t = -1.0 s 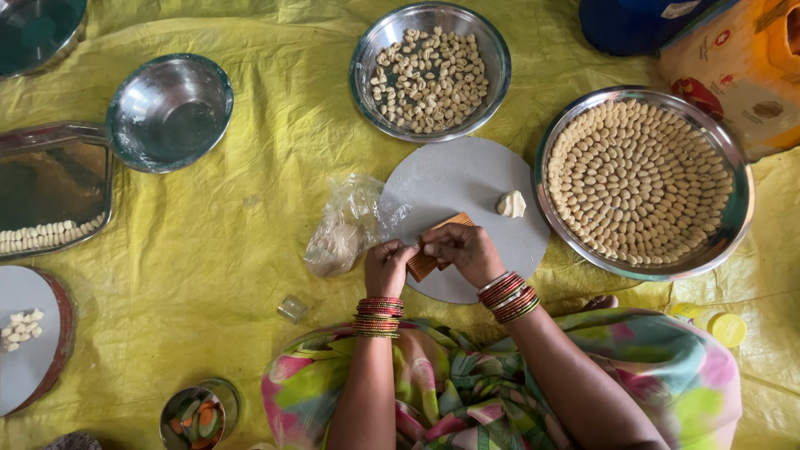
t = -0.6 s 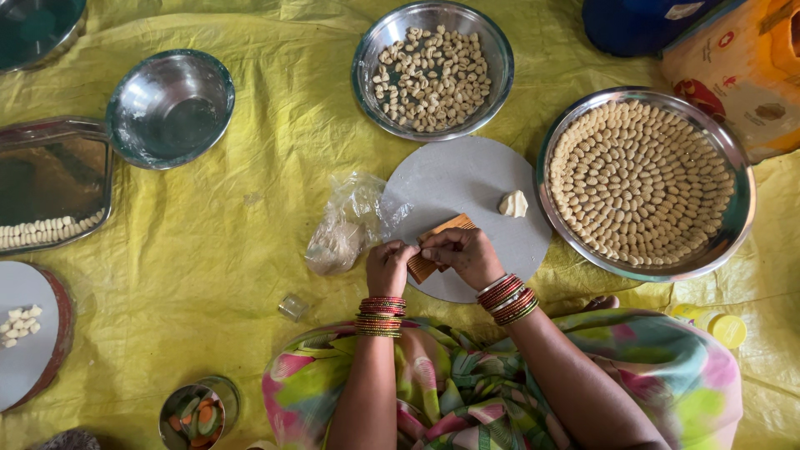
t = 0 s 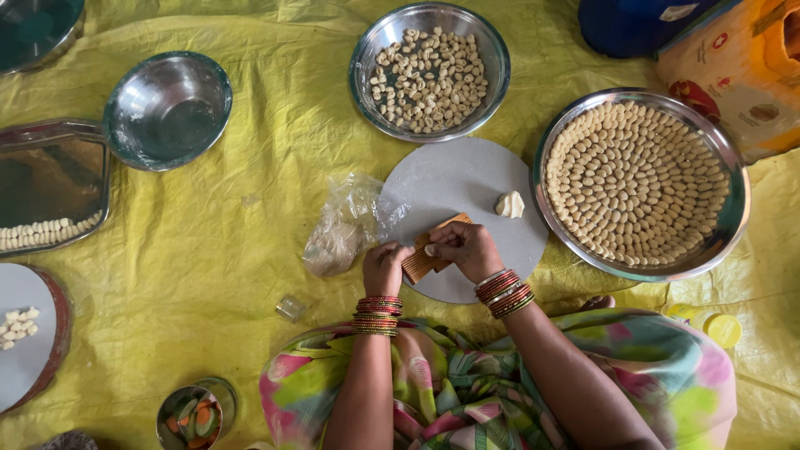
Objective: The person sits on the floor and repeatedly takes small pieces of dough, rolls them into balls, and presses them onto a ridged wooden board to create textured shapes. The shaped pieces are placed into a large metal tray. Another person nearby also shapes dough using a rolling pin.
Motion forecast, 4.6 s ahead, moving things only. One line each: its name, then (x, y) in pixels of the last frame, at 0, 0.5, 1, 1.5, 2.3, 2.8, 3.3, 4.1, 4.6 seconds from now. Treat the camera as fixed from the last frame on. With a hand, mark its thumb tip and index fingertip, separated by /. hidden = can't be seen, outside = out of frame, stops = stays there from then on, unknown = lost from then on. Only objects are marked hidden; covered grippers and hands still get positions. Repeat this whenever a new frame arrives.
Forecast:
ridged wooden board: (434, 247) (432, 248) (433, 248) (434, 249) (447, 247) (447, 232) (447, 232) (447, 232) (454, 235)
small dough piece: (431, 250) (438, 244) (443, 242) (436, 246) (453, 186) hidden hidden hidden hidden
small dough piece: hidden hidden hidden hidden hidden hidden (455, 262) (468, 234) (475, 218)
left hand: (407, 247)/(410, 254) (408, 247)/(407, 255) (407, 248)/(404, 260) (406, 247)/(399, 265) (405, 248)/(399, 229) (447, 248)/(440, 209) (454, 260)/(462, 226) (452, 254)/(456, 250) (413, 243)/(425, 244)
right hand: (433, 249)/(432, 241) (446, 243)/(444, 238) (453, 242)/(452, 237) (438, 248)/(443, 236) (477, 172)/(465, 170) (452, 262)/(441, 239) (465, 265)/(451, 249) (472, 229)/(471, 217) (476, 222)/(477, 214)

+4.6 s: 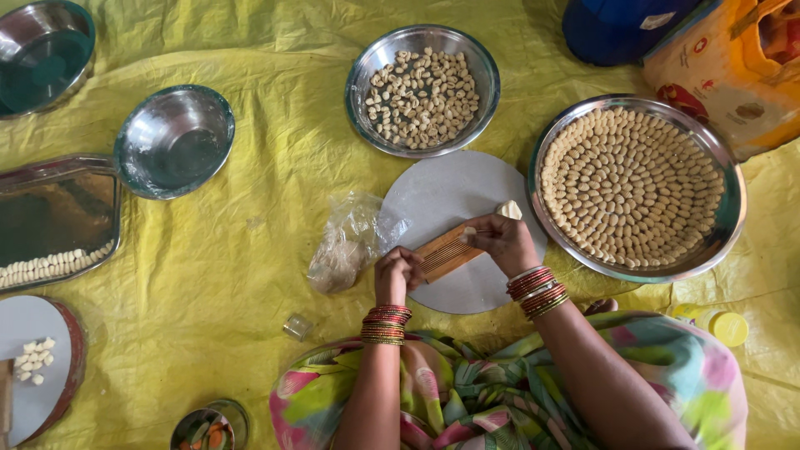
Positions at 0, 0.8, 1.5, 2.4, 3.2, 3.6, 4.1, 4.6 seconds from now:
small dough piece: (468, 234) (468, 234) (470, 234) (437, 261) (450, 254) (454, 250) (453, 250) hidden
left hand: (407, 261)/(419, 262) (422, 293)/(400, 264) (431, 286)/(410, 262) (418, 267)/(412, 264) (416, 268)/(410, 266) (415, 269)/(408, 267) (411, 269)/(403, 270) (408, 267)/(395, 267)
right hand: (468, 238)/(469, 229) (466, 234)/(468, 236) (469, 236)/(470, 235) (437, 263)/(439, 254) (455, 253)/(452, 245) (462, 249)/(462, 244) (464, 239)/(460, 236) (465, 250)/(469, 243)

